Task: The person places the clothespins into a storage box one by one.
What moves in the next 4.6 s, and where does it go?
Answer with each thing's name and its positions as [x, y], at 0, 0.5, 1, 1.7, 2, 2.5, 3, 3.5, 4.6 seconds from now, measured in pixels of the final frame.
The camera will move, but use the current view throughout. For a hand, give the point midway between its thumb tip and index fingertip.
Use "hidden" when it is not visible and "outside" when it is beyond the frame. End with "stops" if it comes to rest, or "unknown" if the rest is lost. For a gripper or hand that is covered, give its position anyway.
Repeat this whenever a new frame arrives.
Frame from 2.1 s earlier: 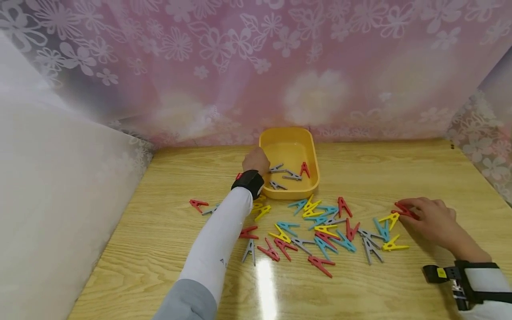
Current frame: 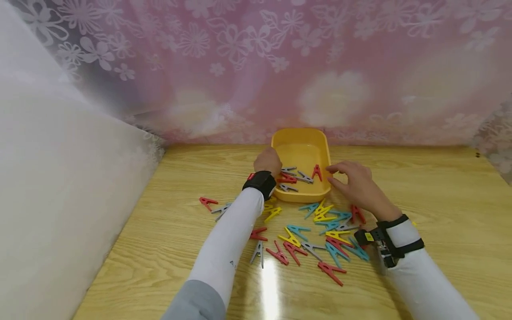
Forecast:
yellow clothespin: hidden [405, 227] [405, 227] [408, 229] [414, 219] [357, 175] [308, 186] stops

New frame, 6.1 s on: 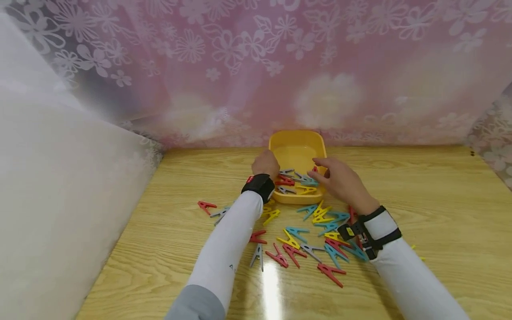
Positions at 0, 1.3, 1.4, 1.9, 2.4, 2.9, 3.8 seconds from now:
yellow clothespin: [417, 253] [417, 253] [417, 253] [417, 253] [413, 249] [395, 214] [299, 189]
right hand: [316, 167] [391, 199] [397, 204] [415, 238] [419, 247] [405, 217] [325, 176]

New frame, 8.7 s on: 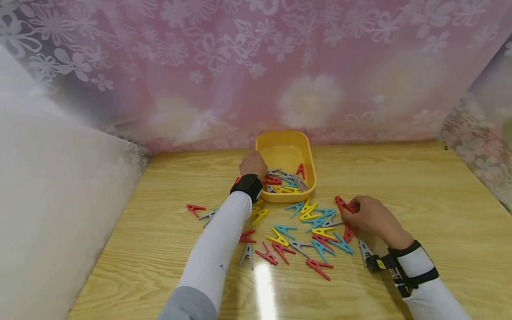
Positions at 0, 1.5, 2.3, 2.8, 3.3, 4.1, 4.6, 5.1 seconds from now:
red clothespin: [343, 205] [283, 171] stops
gray clothespin: [365, 252] [365, 252] [365, 252] [365, 252] [368, 245] [323, 166] [289, 177] [289, 177]
right hand: [348, 214] [342, 180] [367, 228] [370, 255] [373, 254] [327, 173] [316, 169] [344, 200]

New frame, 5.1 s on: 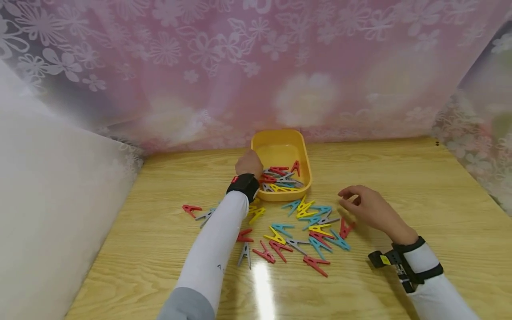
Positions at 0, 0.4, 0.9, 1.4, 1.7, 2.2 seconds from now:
red clothespin: [346, 229] [346, 228] [352, 233] [349, 207] [334, 175] [276, 166]
right hand: [342, 200] [353, 219] [360, 231] [360, 211] [343, 182] [309, 160]

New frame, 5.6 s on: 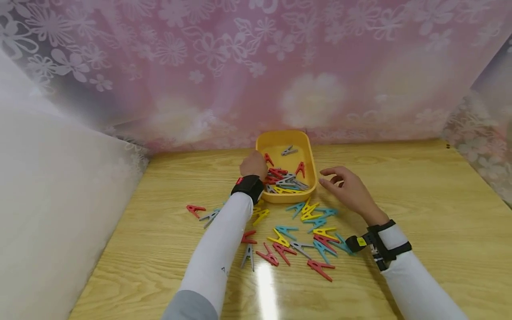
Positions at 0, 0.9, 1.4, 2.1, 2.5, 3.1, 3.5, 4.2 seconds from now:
blue clothespin: [327, 212] [327, 212] [329, 211] [310, 164] [296, 175] stops
blue clothespin: [342, 244] [342, 244] [342, 244] [342, 244] [342, 244] [342, 244] [342, 244] [339, 231]
right hand: [323, 177] [324, 214] [324, 212] [305, 166] [307, 168] [329, 206] [337, 231] [339, 234]

